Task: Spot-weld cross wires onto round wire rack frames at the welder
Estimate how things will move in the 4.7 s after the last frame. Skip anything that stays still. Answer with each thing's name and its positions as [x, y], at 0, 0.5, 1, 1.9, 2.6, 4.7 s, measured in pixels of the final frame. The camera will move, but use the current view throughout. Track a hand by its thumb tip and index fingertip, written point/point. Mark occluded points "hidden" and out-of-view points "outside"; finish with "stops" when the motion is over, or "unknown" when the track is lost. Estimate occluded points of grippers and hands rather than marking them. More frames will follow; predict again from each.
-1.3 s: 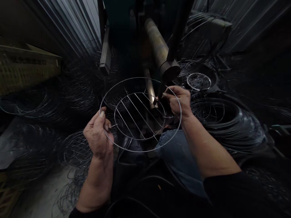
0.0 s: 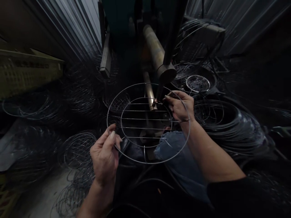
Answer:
round wire rack: [147, 122] [144, 123] [148, 123] [149, 122] [149, 122] [136, 135]
left hand: [115, 132]/[116, 125] [115, 139]/[113, 132] [118, 144]/[117, 135] [117, 147]/[120, 139] [115, 103]/[117, 97] [101, 147]/[107, 144]
right hand: [164, 96]/[169, 96] [154, 93]/[158, 92] [154, 93]/[158, 91] [158, 95]/[162, 91] [179, 137]/[184, 131] unknown

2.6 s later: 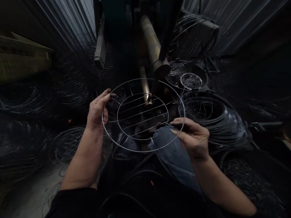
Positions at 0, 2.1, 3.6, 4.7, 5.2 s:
round wire rack: [143, 115] [133, 128] [67, 148] stops
round wire rack: hidden hidden [199, 102] [272, 100] outside
left hand: [110, 95]/[111, 90] [95, 141]/[101, 138] [93, 136]/[84, 135] [196, 106]/[182, 99] unknown

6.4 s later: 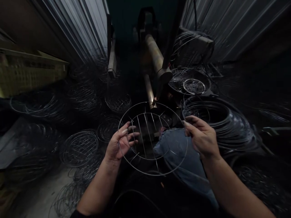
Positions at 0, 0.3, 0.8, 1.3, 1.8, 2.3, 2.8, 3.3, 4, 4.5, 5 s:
round wire rack: [151, 137] [155, 135] [153, 135] [139, 126] [140, 123] [148, 121] [150, 121] [148, 117] [148, 118] [148, 117] [143, 113]
left hand: [127, 130]/[130, 122] [130, 126]/[134, 119] [127, 127]/[132, 119] [107, 114]/[118, 108] [109, 107]/[120, 106] [121, 117]/[128, 105] [123, 117]/[130, 105] [121, 115]/[128, 102] [121, 116]/[129, 104] [120, 113]/[128, 105] [118, 117]/[122, 106]
right hand: [183, 123]/[184, 119] [185, 121]/[185, 119] [182, 120]/[183, 118] [166, 104]/[167, 103] [166, 104]/[168, 104] [163, 96]/[165, 93] [158, 94]/[162, 94] [156, 92]/[158, 91] [155, 92]/[157, 91] [172, 105]/[174, 103] [159, 92]/[160, 94]

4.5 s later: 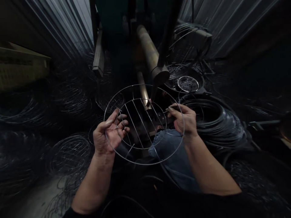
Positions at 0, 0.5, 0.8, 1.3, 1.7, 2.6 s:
round wire rack: [143, 124] [137, 119] [138, 120] [139, 119] [141, 121] [133, 114]
left hand: [110, 121]/[119, 110] [107, 126]/[112, 112] [109, 127]/[113, 115] [95, 104]/[101, 100] [108, 110]/[110, 104] [101, 117]/[100, 109]
right hand: [169, 109]/[171, 107] [155, 95]/[156, 96] [153, 94]/[155, 94] [168, 132]/[171, 122] [171, 117]/[174, 116] [154, 96]/[158, 97]

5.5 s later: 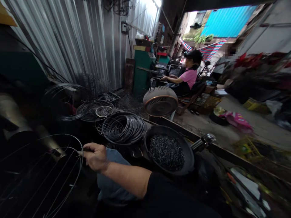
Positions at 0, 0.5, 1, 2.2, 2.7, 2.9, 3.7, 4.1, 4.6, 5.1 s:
round wire rack: [39, 179] [41, 178] [36, 190] [8, 192] [7, 191] [7, 192] [10, 193] [11, 194] [34, 192] [21, 195]
right hand: [74, 152]/[80, 152] [76, 150]/[81, 148] [77, 149]/[80, 147] [57, 147]/[62, 146] [55, 147]/[60, 146] [55, 147]/[60, 146] [55, 147]/[60, 146] [62, 163]/[66, 155] [72, 151]/[76, 150] [62, 151]/[65, 148]

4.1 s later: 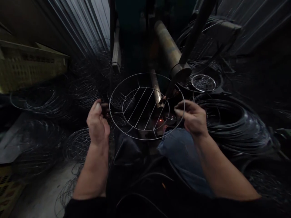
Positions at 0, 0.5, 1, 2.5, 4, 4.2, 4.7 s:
round wire rack: [146, 108] [158, 118] [151, 113] stops
left hand: [100, 104]/[101, 99] [124, 108]/[123, 101] [120, 111]/[117, 105] unknown
right hand: [173, 110]/[177, 105] [188, 106]/[188, 107] [175, 98]/[177, 98] [180, 111]/[183, 109] [172, 94]/[173, 94] stops

